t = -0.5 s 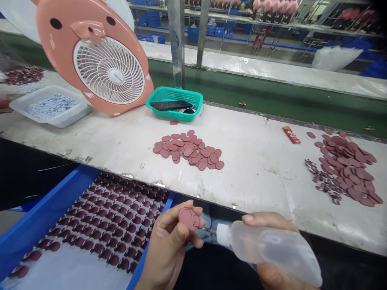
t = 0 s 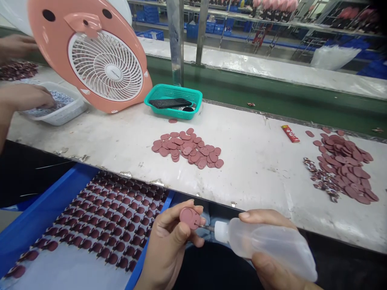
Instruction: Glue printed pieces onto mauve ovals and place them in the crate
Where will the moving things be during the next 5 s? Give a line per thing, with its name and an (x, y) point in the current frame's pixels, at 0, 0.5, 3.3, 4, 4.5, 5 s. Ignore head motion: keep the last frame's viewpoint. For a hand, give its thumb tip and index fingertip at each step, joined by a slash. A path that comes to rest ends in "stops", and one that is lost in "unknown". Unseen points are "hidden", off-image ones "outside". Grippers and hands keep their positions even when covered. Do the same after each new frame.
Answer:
translucent glue bottle: (267, 246) (269, 245) (238, 157) stops
mauve oval: (190, 218) (189, 219) (205, 193) (192, 238) (189, 232) (187, 239)
small printed piece: hidden hidden (294, 111) (200, 229) (198, 230) (197, 244)
left hand: (187, 221)/(190, 204) (186, 222)/(188, 203) (197, 194)/(194, 188) (188, 228)/(202, 223) (188, 223)/(200, 225) (187, 229)/(198, 221)
right hand: (256, 254)/(246, 216) (260, 254)/(243, 217) (290, 109)/(282, 111) (203, 243)/(197, 232) (200, 237)/(195, 234) (203, 249)/(187, 254)

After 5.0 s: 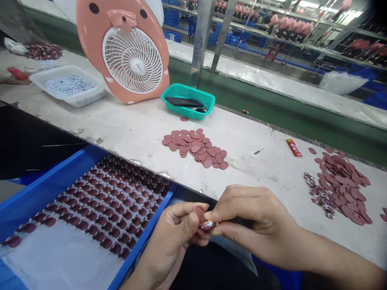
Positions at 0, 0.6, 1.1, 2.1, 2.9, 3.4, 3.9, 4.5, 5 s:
translucent glue bottle: (244, 162) (244, 162) (244, 162) (244, 162) (244, 162) (244, 162) (244, 162) (249, 164) (210, 197)
mauve oval: (200, 218) (197, 215) (195, 212) (178, 179) (44, 234) (49, 232) (58, 224) stops
small printed piece: (207, 226) (203, 216) (200, 216) (174, 188) (38, 238) hidden hidden hidden hidden
mauve oval: hidden hidden hidden hidden hidden hidden hidden (174, 182) (191, 214)
left hand: (199, 211)/(206, 209) (195, 209)/(202, 211) (197, 208)/(201, 205) (173, 194)/(169, 191) (47, 228)/(42, 229) (57, 227)/(49, 227) (135, 164)/(135, 155) (173, 184)/(179, 179) (188, 195)/(195, 211)
right hand: (212, 230)/(201, 230) (211, 237)/(197, 205) (203, 220)/(198, 220) (184, 193)/(179, 185) (212, 195)/(206, 192) unknown

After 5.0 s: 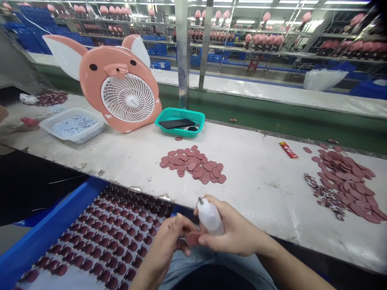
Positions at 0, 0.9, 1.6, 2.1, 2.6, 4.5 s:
translucent glue bottle: (210, 217) (266, 241) (257, 245) (256, 242) (261, 239) (254, 168)
mauve oval: (193, 238) (195, 222) (193, 226) (192, 227) (193, 228) (201, 202)
left hand: (187, 219)/(198, 234) (195, 223)/(194, 209) (195, 227)/(192, 213) (191, 229)/(190, 214) (191, 229)/(190, 214) (201, 198)/(197, 196)
right hand: (198, 242)/(199, 219) (270, 249)/(253, 214) (252, 250)/(245, 222) (247, 248)/(242, 221) (252, 242)/(245, 218) (299, 117)/(296, 123)

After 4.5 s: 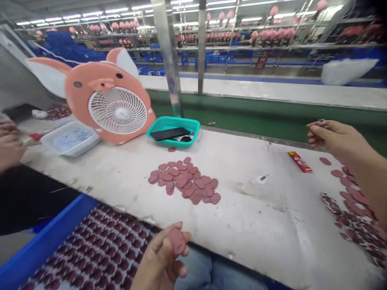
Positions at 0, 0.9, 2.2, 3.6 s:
mauve oval: (177, 242) outside outside outside
small printed piece: (320, 123) (158, 286) outside outside
left hand: (172, 241)/(177, 228) (144, 288)/outside outside/(167, 283) outside/(161, 282)
right hand: (313, 123)/(309, 131) outside/(151, 289) outside outside

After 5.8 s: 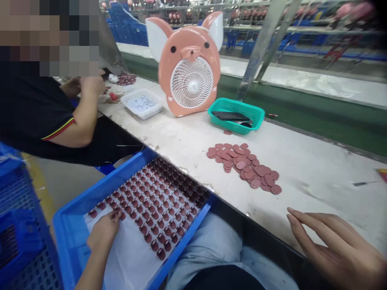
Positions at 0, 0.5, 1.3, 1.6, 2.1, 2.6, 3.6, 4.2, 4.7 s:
translucent glue bottle: (331, 188) (323, 194) (311, 203) (320, 212) (306, 221) (297, 209) outside outside outside
mauve oval: hidden hidden hidden (231, 189) (268, 224) (261, 222) (259, 229) stops
left hand: (120, 213)/(115, 214) (223, 169)/(224, 158) (234, 186)/(234, 178) (236, 192)/(235, 194) (273, 225)/(263, 222) (271, 239)/(252, 209) (265, 236)/(252, 215) (264, 239)/(253, 217) (271, 238)/(255, 217)

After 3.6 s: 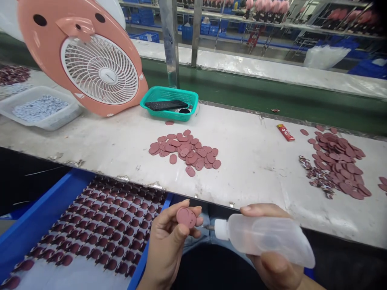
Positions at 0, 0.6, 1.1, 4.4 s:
translucent glue bottle: (266, 238) (257, 237) (255, 233) (237, 152)
mauve oval: (186, 217) (188, 219) (187, 219) (200, 190)
left hand: (188, 223)/(185, 204) (189, 226)/(186, 206) (191, 224)/(187, 206) (201, 192)/(196, 183)
right hand: (271, 257)/(249, 213) (253, 250)/(240, 212) (253, 248)/(241, 209) (304, 102)/(296, 101)

